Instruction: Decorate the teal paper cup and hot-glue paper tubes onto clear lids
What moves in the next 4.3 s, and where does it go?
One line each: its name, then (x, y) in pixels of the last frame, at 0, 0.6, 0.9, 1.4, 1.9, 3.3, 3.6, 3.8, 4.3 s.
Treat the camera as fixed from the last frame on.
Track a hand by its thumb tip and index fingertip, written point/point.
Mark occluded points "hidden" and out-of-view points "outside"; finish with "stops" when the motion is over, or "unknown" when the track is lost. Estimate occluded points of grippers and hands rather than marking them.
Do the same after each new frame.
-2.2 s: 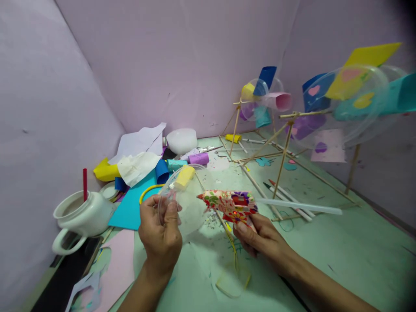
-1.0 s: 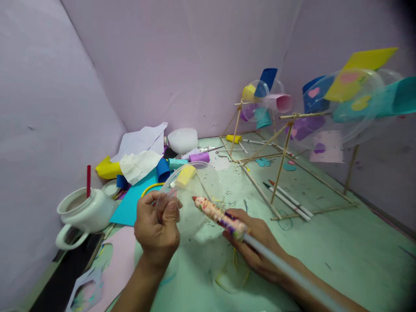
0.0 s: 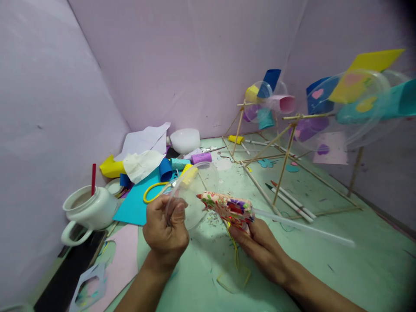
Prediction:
floral hot glue gun: (229, 209) (232, 206) (230, 208) (230, 209) (231, 208) (228, 214) (241, 202) (250, 193) (229, 210)
clear plastic lid: (190, 196) (191, 195) (190, 194) (193, 195) (193, 194) (191, 195) (173, 190) (173, 191) (189, 196)
clear plastic lid: (190, 196) (191, 195) (190, 194) (193, 195) (193, 194) (191, 195) (177, 194) (176, 194) (189, 196)
left hand: (179, 203)/(171, 198) (178, 204)/(171, 199) (178, 203)/(169, 197) (180, 203)/(182, 205) (181, 203)/(178, 201) (181, 203)/(181, 200) (161, 196)/(151, 194) (154, 195)/(145, 193) (174, 199)/(170, 195)
right hand: (229, 227)/(229, 239) (230, 224)/(233, 239) (229, 227)/(231, 240) (229, 227)/(227, 236) (229, 224)/(222, 223) (231, 233)/(224, 228) unknown

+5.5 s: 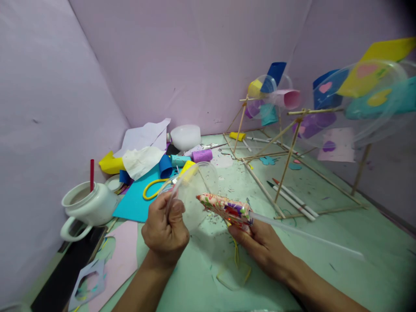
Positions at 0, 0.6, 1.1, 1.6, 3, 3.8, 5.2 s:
floral hot glue gun: (228, 209) (227, 209) (231, 208) (259, 196) (246, 186) (240, 198) (227, 216)
clear plastic lid: (191, 195) (190, 195) (187, 197) (188, 196) (159, 158) (203, 181) (202, 193)
clear plastic lid: (191, 195) (190, 195) (187, 197) (188, 198) (194, 247) stops
left hand: (176, 201)/(171, 192) (174, 202)/(169, 193) (171, 193)/(167, 186) (174, 190)/(169, 185) (144, 169)/(141, 175) (192, 196)/(190, 198) (194, 205)/(196, 212)
right hand: (231, 226)/(234, 236) (231, 226)/(236, 239) (234, 225)/(237, 237) (249, 213)/(252, 226) (241, 202)/(241, 215) (240, 215)/(235, 219) (240, 221)/(228, 208)

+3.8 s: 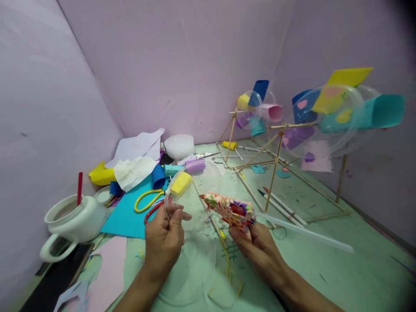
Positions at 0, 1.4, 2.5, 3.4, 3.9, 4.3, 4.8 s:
floral hot glue gun: (230, 210) (218, 228) (233, 208) (228, 214) (229, 213) (228, 214) (223, 219)
clear plastic lid: (194, 192) (193, 205) (200, 201) (190, 199) (193, 201) (194, 201) (183, 194)
left hand: (183, 209)/(181, 210) (185, 218)/(187, 226) (181, 217)/(186, 215) (182, 210)/(181, 213) (185, 213)/(185, 217) (185, 212)/(186, 218) (176, 208)/(173, 209)
right hand: (230, 227)/(226, 232) (231, 234)/(220, 220) (228, 227)/(235, 245) (225, 232)/(214, 223) (225, 230)/(214, 220) (225, 232)/(215, 223) (230, 235)/(222, 224)

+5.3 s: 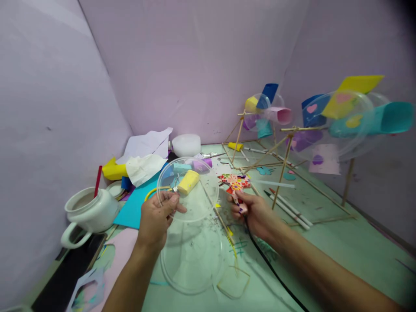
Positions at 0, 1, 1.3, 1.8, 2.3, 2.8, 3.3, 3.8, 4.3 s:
floral hot glue gun: (235, 184) (216, 185) stops
clear plastic lid: (188, 190) (216, 207) (217, 208) (166, 182) (162, 178) (182, 179) (200, 190) (188, 186) (206, 196)
wooden skewer: (216, 211) (216, 211) (216, 211) (212, 210) (251, 231) (228, 205) (226, 207) (224, 210) (218, 206)
left hand: (182, 195)/(176, 197) (200, 205)/(193, 213) (200, 206)/(193, 213) (153, 191)/(151, 196) (156, 188)/(153, 192) (177, 193)/(174, 193) (186, 207)/(190, 203) (182, 204)/(184, 201) (190, 213)/(196, 215)
right hand: (231, 189)/(234, 197) (212, 204)/(210, 204) (216, 203)/(216, 205) (214, 210)/(215, 211) (236, 209)/(241, 213) (241, 221)/(240, 226) (239, 221)/(238, 228) (229, 221)/(229, 228) (233, 221)/(230, 224)

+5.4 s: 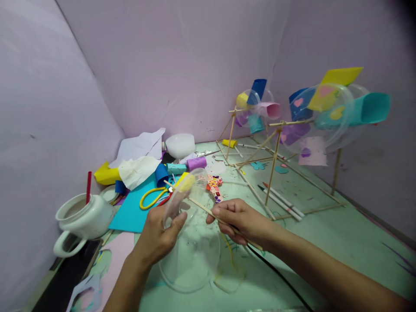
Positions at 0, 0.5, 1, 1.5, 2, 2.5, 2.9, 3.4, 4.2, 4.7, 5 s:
clear plastic lid: (185, 199) (143, 186) (144, 180) (153, 185) (161, 187) (160, 188) (161, 187) (165, 188) (146, 182) (152, 183) (156, 184)
clear plastic lid: (189, 253) (189, 253) (185, 247) (230, 218) (221, 226) (222, 226) (223, 222) (226, 221) (218, 203) (214, 198) (213, 196)
wooden skewer: (214, 216) (176, 180) (168, 185) (174, 188) (177, 188) (177, 188) (177, 187) (185, 192) (142, 182) (150, 185) (155, 186)
left hand: (185, 213)/(188, 190) (149, 194)/(148, 178) (146, 193)/(146, 178) (159, 191)/(153, 178) (169, 193)/(162, 181) (168, 193)/(162, 182) (169, 192)/(164, 182) (172, 193)/(167, 183) (149, 194)/(141, 179) unknown
right hand: (209, 211)/(208, 224) (191, 222)/(198, 210) (197, 207)/(201, 211) (237, 183)/(235, 184) (237, 183)/(232, 186) (238, 182)/(233, 187) (240, 180)/(235, 185) (240, 180)/(234, 185) (235, 180)/(236, 186) (232, 183)/(235, 186) (232, 183)/(235, 186)

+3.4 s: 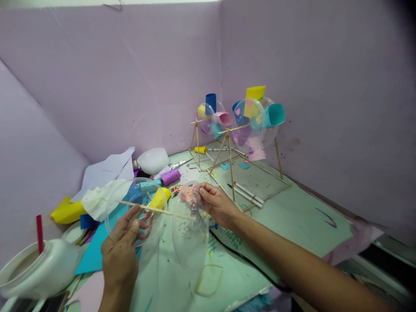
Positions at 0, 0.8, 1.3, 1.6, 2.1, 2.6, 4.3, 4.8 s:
floral hot glue gun: (190, 196) (190, 196) (190, 196) (190, 196) (190, 196) (188, 191) (202, 204) (201, 205)
clear plastic lid: (135, 212) (114, 211) (121, 211) (125, 211) (109, 254) stops
clear plastic lid: (190, 231) (185, 214) (181, 210) (181, 209) (163, 203) (137, 201) (171, 204) (171, 204)
wooden skewer: (157, 211) (109, 213) (118, 213) (124, 214) (94, 260) stops
left hand: (140, 217)/(137, 207) (117, 224)/(108, 209) unknown
right hand: (199, 189)/(199, 193) (198, 188)/(202, 194) (197, 191)/(201, 193) (198, 191)/(202, 193) (195, 191)/(197, 198) (187, 201)/(193, 201) (199, 214)/(208, 231) (198, 218)/(195, 229)

